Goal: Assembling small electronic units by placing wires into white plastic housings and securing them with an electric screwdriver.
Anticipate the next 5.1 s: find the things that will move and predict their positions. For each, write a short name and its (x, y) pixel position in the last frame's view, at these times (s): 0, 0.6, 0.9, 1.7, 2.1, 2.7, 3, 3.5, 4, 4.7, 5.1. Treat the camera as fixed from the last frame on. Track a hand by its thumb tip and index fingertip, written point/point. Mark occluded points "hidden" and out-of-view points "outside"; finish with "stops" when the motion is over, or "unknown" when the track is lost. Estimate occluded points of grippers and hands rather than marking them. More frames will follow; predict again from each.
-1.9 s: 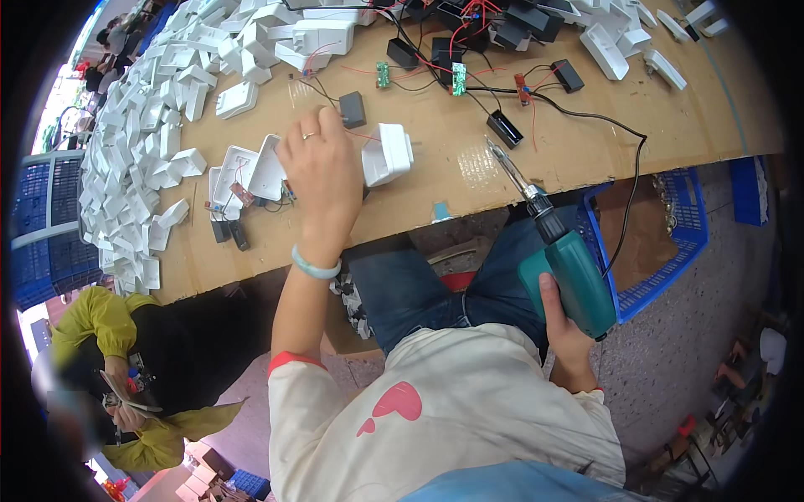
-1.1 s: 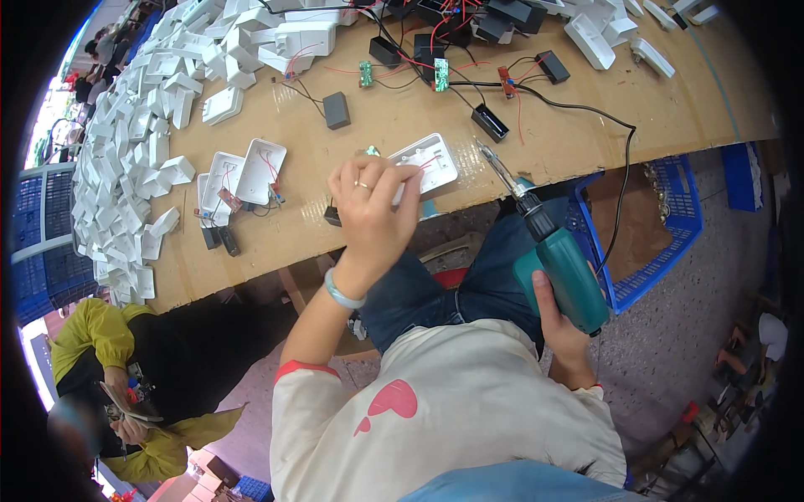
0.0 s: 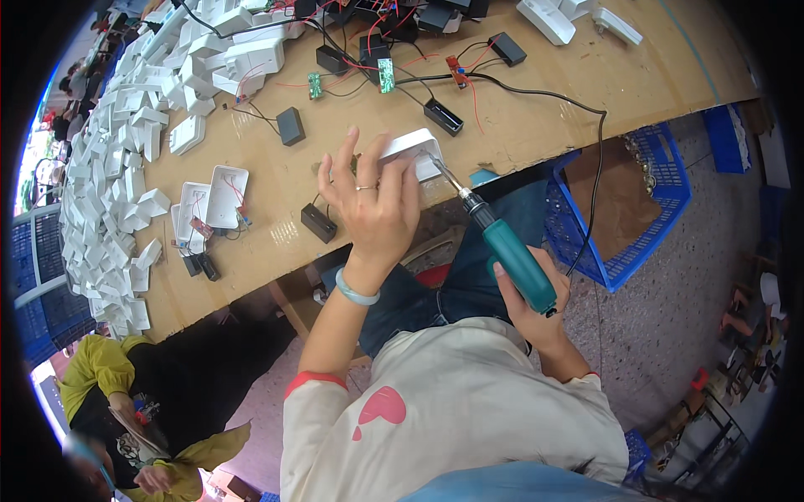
teal electric gun-shaped tool: (513, 256) (519, 264) (511, 262) (489, 251) (487, 255) (484, 258) (484, 263) (532, 270) (496, 266) (486, 257) (484, 259)
right hand: (499, 268)/(509, 253) (503, 275)/(513, 260) (500, 273)/(512, 255) (495, 273)/(499, 242) (496, 280)/(500, 245) (491, 281)/(498, 244) (495, 286)/(499, 249) (515, 274)/(529, 255) (502, 282)/(507, 253) (493, 279)/(499, 247) (493, 280)/(499, 245)

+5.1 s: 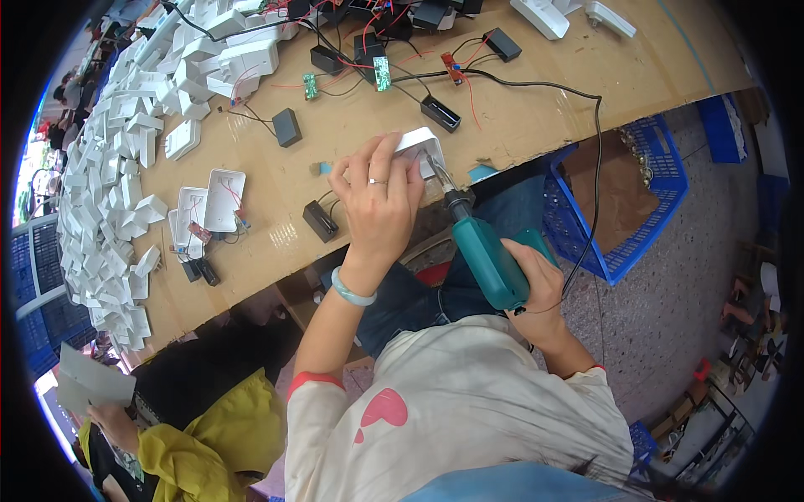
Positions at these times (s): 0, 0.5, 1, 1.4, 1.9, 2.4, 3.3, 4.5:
teal electric gun-shaped tool: (485, 255) (485, 256) (545, 263) (544, 263) (531, 268) (494, 253) (487, 254) (486, 259)
right hand: (495, 276)/(500, 241) (495, 278)/(500, 242) (527, 266)/(540, 248) (527, 263)/(540, 247) (516, 274)/(530, 253) (503, 272)/(504, 239) (494, 277)/(501, 239) (495, 279)/(503, 250)

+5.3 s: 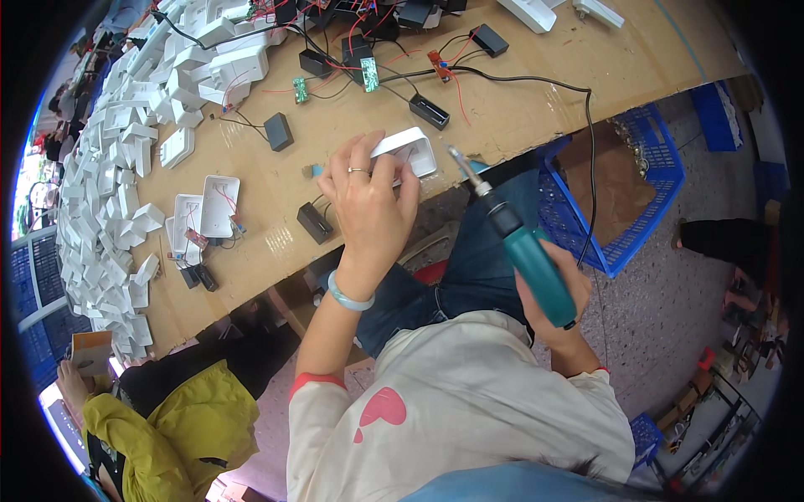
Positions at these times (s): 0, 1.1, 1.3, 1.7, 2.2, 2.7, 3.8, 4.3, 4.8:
teal electric gun-shaped tool: (534, 265) (540, 213) (537, 217) (547, 212) (548, 202) (560, 201) (547, 215) (483, 238) (477, 239)
white plastic housing: (407, 152) (215, 210) (199, 217) stops
white plastic housing: hidden (225, 87) (214, 90) (194, 104) (332, 145) (332, 164) (333, 148) stops
black box with wired circuit board: (314, 222) (201, 269) (204, 271) (211, 276) (221, 282) stops
black box with wired circuit board: (278, 132) (278, 132) (278, 132) (278, 132) (278, 132) (278, 132) (278, 142) (281, 185) hidden
left hand: (405, 173)/(396, 171) (220, 158)/(183, 157) (227, 74)/(208, 87) (201, 111)/(192, 96) (327, 155)/(315, 120) (320, 150)/(321, 131) (234, 133)/(241, 129) (353, 168)/(349, 159) (348, 161)/(344, 159)
right hand: (515, 270)/(527, 242) (515, 230)/(526, 208) (514, 229)/(525, 210) (523, 223)/(534, 206) (520, 217)/(533, 198) (529, 214)/(543, 202) (518, 229)/(534, 208) (478, 250)/(485, 222) (473, 249)/(479, 219)

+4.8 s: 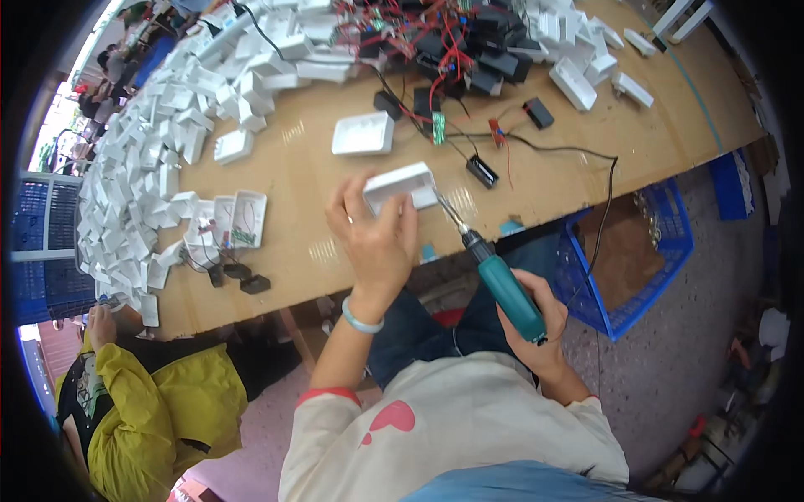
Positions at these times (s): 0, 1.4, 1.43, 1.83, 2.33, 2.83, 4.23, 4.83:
teal electric gun-shaped tool: (506, 290) (475, 269) (475, 269) (475, 270) (473, 271) (472, 275) (522, 299) (519, 305)
left hand: (406, 203)/(403, 200) (412, 203)/(408, 201) (412, 203)/(408, 201) (412, 203)/(410, 200) (413, 204)/(409, 200) (412, 203)/(410, 200) (424, 240)/(416, 227) (407, 216)/(405, 206)
right hand: (501, 298)/(511, 273) (486, 290)/(487, 257) (486, 290)/(487, 257) (488, 291)/(487, 256) (484, 293)/(486, 261) (481, 294)/(486, 265) (513, 303)/(523, 283) (510, 311)/(522, 290)

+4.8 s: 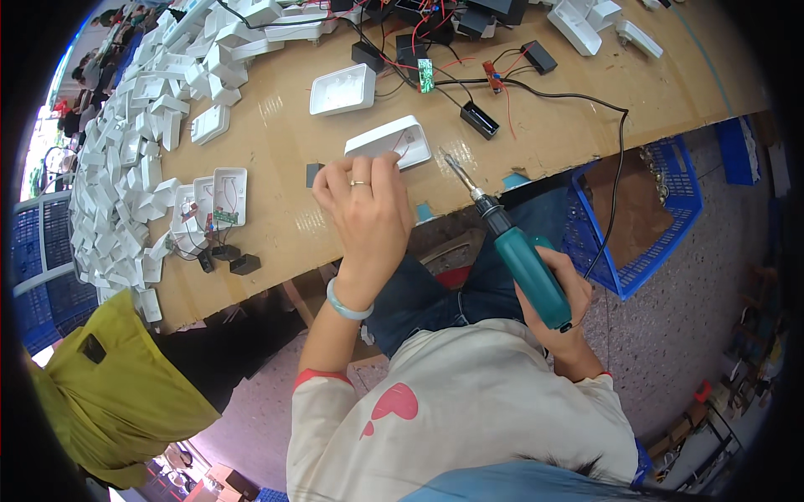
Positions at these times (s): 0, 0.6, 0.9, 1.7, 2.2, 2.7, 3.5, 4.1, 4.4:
teal electric gun-shaped tool: (528, 267) (487, 243) (481, 233) (481, 231) (479, 230) (476, 233) (501, 251) (489, 245) (501, 247)
right hand: (518, 274)/(530, 251) (497, 259)/(499, 229) (491, 252)/(494, 221) (495, 252)/(493, 219) (495, 257)/(491, 218) (486, 256)/(491, 225) (502, 270)/(508, 234) (501, 265)/(499, 229) (504, 263)/(508, 231)

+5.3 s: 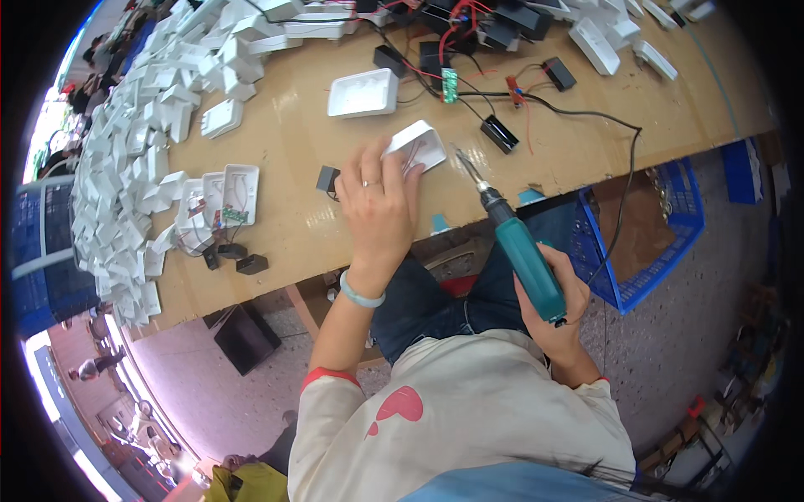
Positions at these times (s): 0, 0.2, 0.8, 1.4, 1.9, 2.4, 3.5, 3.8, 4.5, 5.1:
teal electric gun-shaped tool: (525, 259) (532, 258) (567, 243) (589, 239) (586, 239) (582, 239) (518, 257) (512, 248) (502, 241) (497, 246)
white plastic housing: (416, 148) (326, 168) (259, 194) stops
white plastic housing: (363, 94) (363, 94) (364, 97) (416, 160) (416, 160) (416, 160) (420, 154) stops
black box with wired circuit board: (328, 179) (280, 185) hidden hidden hidden hidden hidden hidden hidden hidden
black box with wired circuit board: hidden hidden (431, 70) (431, 70) (416, 83) (333, 196) stops
left hand: (407, 168)/(393, 160) (339, 186)/(323, 182) (380, 127)/(380, 111) (373, 105)/(364, 95) (328, 155)/(316, 151) (266, 186)/(272, 182) (424, 168)/(424, 161) stops
right hand: (516, 273)/(529, 247) (520, 268)/(537, 246) (546, 261)/(563, 237) (565, 254)/(584, 233) (566, 249)/(581, 233) (561, 248)/(575, 237) (515, 271)/(526, 247) (512, 265)/(521, 237) (512, 262)/(514, 230) (499, 270)/(512, 241)

